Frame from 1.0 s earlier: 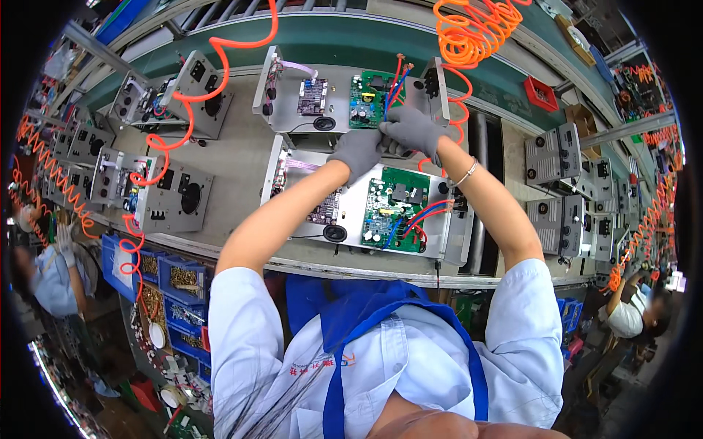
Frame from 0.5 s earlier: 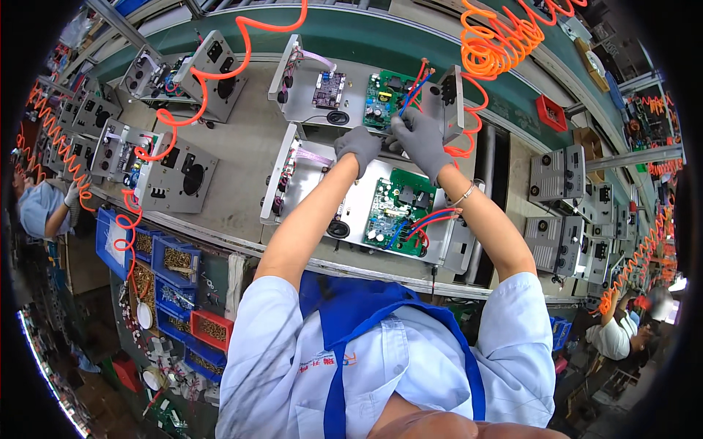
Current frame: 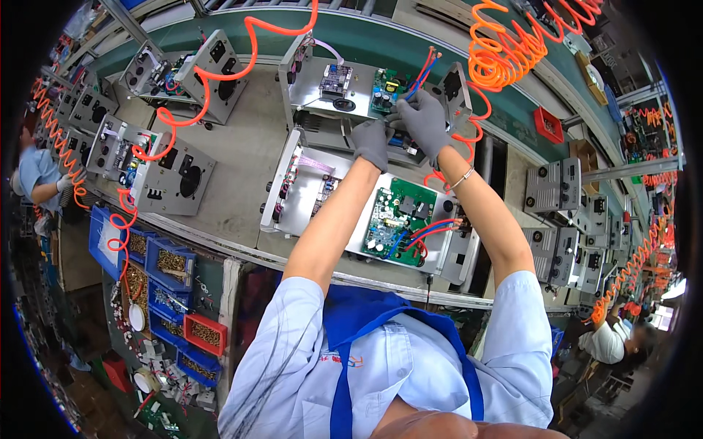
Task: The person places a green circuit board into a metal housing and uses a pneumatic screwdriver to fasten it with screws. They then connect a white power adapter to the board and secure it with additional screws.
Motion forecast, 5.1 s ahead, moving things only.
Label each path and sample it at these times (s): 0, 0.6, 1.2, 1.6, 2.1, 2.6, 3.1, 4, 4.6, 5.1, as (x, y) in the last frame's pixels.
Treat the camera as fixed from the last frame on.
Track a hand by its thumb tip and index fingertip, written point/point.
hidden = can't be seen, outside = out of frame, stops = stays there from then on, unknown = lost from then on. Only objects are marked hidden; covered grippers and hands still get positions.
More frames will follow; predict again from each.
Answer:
open metal housing with circuit boards: (368, 94) (366, 86) (367, 83) (366, 101) (360, 108) stops
white circuit breaker module with wires: hidden hidden hidden hidden hidden hidden hidden (209, 395) (200, 391) (233, 347)
left hand: (379, 125)/(381, 123) (393, 110)/(391, 96) (387, 107)/(387, 102) (379, 141)/(366, 141) (366, 150)/(358, 147) (382, 140)/(372, 137) (278, 234)/(259, 219) (219, 397)/(197, 393) (194, 412)/(175, 409) (194, 403)/(194, 399)
right hand: (399, 100)/(400, 104) (408, 84)/(407, 87) (397, 93)/(399, 97) (396, 124)/(407, 107) (395, 125)/(393, 118) (399, 127)/(396, 125) (402, 127)/(402, 118) (245, 146)/(234, 131) (179, 377)/(190, 385) (235, 328)/(215, 316)

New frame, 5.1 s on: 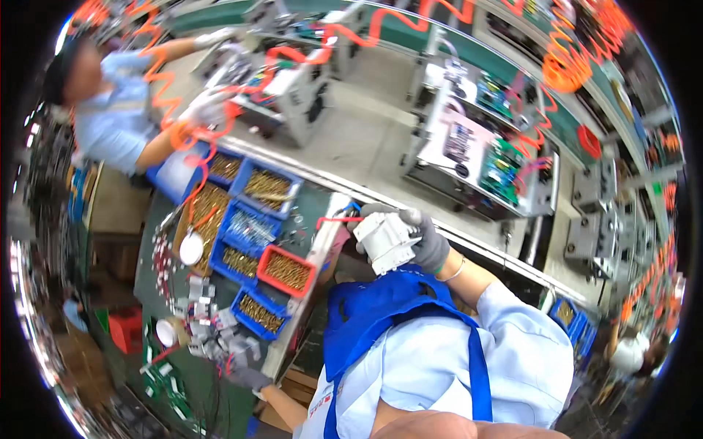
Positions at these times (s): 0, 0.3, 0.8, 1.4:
white circuit breaker module with wires: (386, 241) (564, 191) (565, 166) (557, 158)
white circuit breaker module with wires: hidden (208, 355) (492, 162) (496, 151)
left hand: (226, 362)/(226, 358) (194, 353)/(192, 344) (478, 136)/(468, 134) (521, 89)/(512, 91)
right hand: (411, 208)/(368, 209) (584, 185)/(559, 158) (589, 172)/(571, 150) (571, 166)/(562, 151)

